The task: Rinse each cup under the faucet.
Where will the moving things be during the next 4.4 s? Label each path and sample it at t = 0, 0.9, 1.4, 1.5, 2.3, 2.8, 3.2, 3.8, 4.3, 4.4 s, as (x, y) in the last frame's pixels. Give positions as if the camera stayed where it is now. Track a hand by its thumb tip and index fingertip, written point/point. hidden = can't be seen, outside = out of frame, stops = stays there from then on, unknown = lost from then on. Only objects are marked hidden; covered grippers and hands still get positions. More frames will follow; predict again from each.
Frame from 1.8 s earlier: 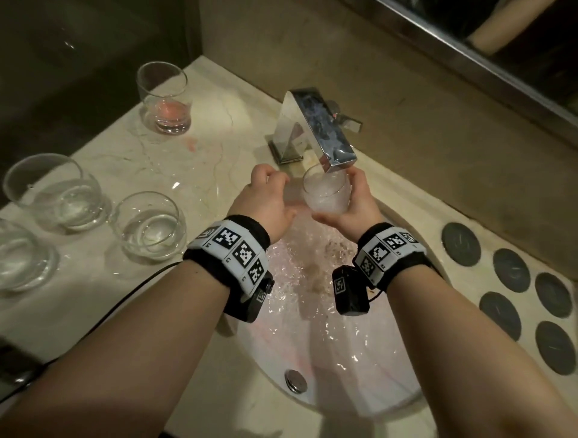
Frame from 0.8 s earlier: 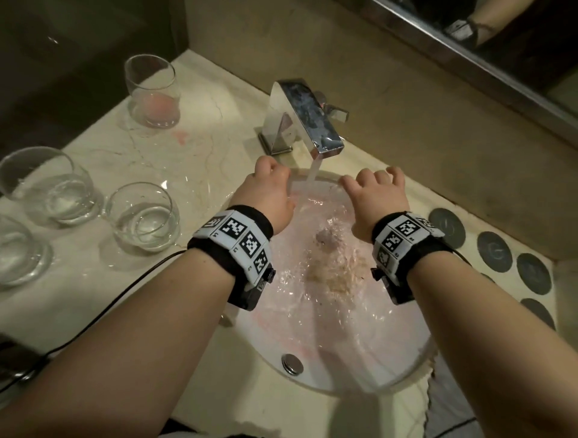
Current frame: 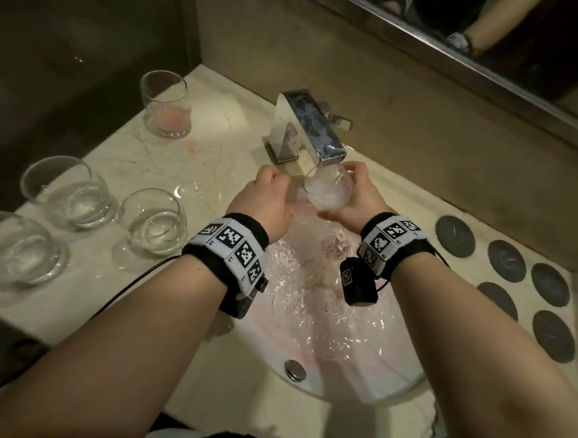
clear drinking glass: (328, 186) (320, 194) (330, 195) (330, 210) (320, 188) (314, 185) (318, 183) (320, 185) (323, 191) (325, 191)
left hand: (290, 206)/(286, 182) (289, 213)/(285, 187) (288, 214)/(287, 193) (293, 213)/(289, 195) (299, 188)/(302, 191) (310, 180)/(309, 180) (312, 185)/(311, 182) (316, 187)/(313, 183) (325, 199)/(324, 184) (326, 199)/(324, 187)
right hand: (313, 212)/(340, 168) (311, 218)/(334, 172) (326, 222)/(343, 172) (342, 234)/(340, 183) (307, 199)/(321, 169) (317, 181)/(319, 172) (320, 186)/(325, 172) (321, 187)/(327, 171) (340, 171)/(335, 180) (341, 166)/(332, 179)

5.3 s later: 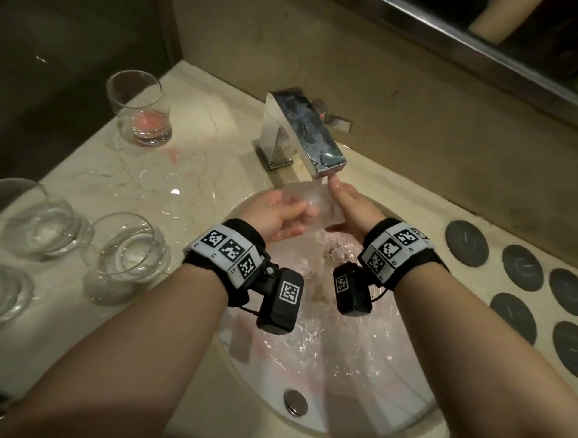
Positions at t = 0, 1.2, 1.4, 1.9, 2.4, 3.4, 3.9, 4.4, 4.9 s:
clear drinking glass: (312, 204) (314, 198) (314, 199) (315, 198) (317, 196) (314, 197) (307, 205) (311, 213) (347, 231)
left hand: (307, 202)/(310, 195) (286, 204)/(285, 199) (288, 208)/(289, 205) (294, 200)/(291, 205) (303, 194)/(310, 189) (311, 210)/(307, 175) (300, 224)/(284, 181) (296, 229)/(283, 189) (305, 262)/(295, 236)
right hand: (320, 179)/(316, 189) (303, 215)/(322, 179) (301, 217)/(322, 181) (297, 216)/(320, 181) (323, 200)/(328, 181) (302, 224)/(321, 186) (298, 237)/(311, 196) (314, 245)/(325, 204) (387, 252)/(359, 201)

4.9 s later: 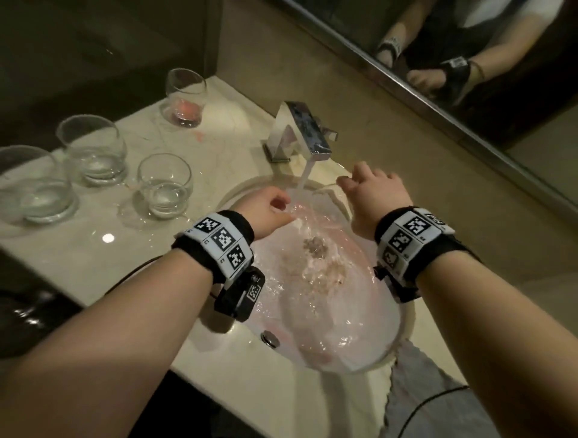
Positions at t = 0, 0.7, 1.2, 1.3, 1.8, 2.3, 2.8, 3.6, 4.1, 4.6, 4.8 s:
clear drinking glass: (327, 202) (149, 218) (77, 235) (82, 229) (104, 223) (104, 208) stops
clear drinking glass: (186, 98) (186, 98) (186, 98) (186, 98) (186, 98) (186, 98) (186, 98) (199, 109) (244, 125) (300, 194) (300, 190)
left hand: (296, 211)/(290, 197) (128, 233)/(112, 242) (74, 251)/(75, 255) (81, 247)/(81, 251) (101, 238)/(106, 229) (144, 106)/(135, 103) (182, 38)/(179, 41) (193, 111)/(184, 106) (238, 124)/(234, 124) (295, 196)/(294, 194) (292, 196)/(290, 163)
right hand: (353, 214)/(337, 178) (173, 247)/(220, 192) (240, 255)/(270, 235) (245, 249)/(272, 230) (255, 223)/(271, 206) (272, 198)/(280, 184) (269, 165)/(271, 155) (261, 181)/(260, 178) (280, 193)/(285, 180) (281, 210)/(308, 183) (285, 204)/(306, 183)

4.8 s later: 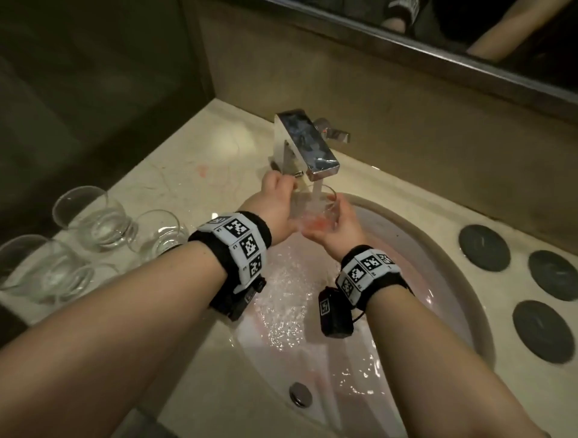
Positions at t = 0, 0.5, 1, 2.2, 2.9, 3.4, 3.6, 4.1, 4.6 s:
clear drinking glass: (315, 210) (324, 204) (329, 215) (320, 202) (335, 220) (328, 205) (325, 203) (333, 222) (320, 211)
left hand: (302, 223)/(295, 184) (305, 223)/(294, 171) (301, 229)/(291, 178) (301, 226)/(293, 176) (306, 227)/(297, 172) (306, 221)/(297, 165) (300, 221)/(292, 165) (303, 225)/(293, 172) (297, 226)/(288, 177)
right hand: (299, 231)/(322, 198) (309, 226)/(333, 186) (339, 236)/(335, 190) (303, 227)/(327, 186) (365, 236)/(344, 196) (329, 230)/(340, 185) (318, 229)/(336, 186) (358, 235)/(337, 193) (318, 235)/(328, 186)

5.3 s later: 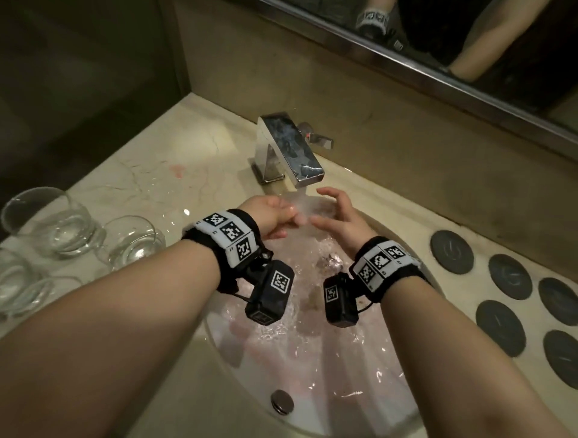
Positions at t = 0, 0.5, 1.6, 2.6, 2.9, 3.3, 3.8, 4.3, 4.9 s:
clear drinking glass: (310, 210) (299, 210) (295, 213) (284, 217) (286, 211) (289, 214) (300, 210) (300, 218) (292, 224)
left hand: (296, 210)/(300, 213) (282, 201)/(287, 207) (281, 193)/(290, 202) (280, 209)/(285, 209) (267, 211)/(271, 212) (283, 216)/(285, 208) (292, 212)/(297, 204) (300, 226)/(305, 227) (291, 232)/(298, 237)
right hand: (305, 220)/(314, 194) (294, 219)/(299, 198) (297, 221)/(306, 193) (297, 193)/(296, 206) (287, 221)/(304, 195) (303, 200)/(308, 208) (311, 208)/(313, 208) (315, 236)/(310, 202) (336, 174)/(334, 140)

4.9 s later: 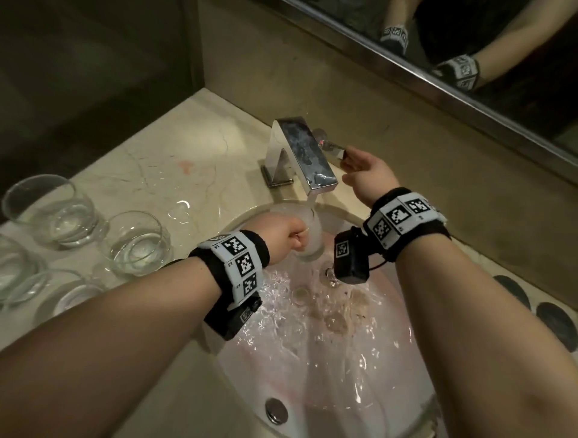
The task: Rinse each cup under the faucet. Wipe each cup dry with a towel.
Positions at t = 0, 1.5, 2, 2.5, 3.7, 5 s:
clear drinking glass: (303, 232) (306, 342) outside (64, 424) outside hidden
chrome faucet handle: (335, 150) (327, 159) stops
left hand: (298, 239)/(304, 244) (288, 315)/(292, 292) (85, 358)/(107, 332) (10, 386)/(39, 362) outside (230, 387)/(239, 373)
right hand: (347, 184)/(347, 149) (342, 302)/(340, 238) (148, 379)/(214, 335) (109, 392)/(158, 339) outside (413, 412)/(412, 390)

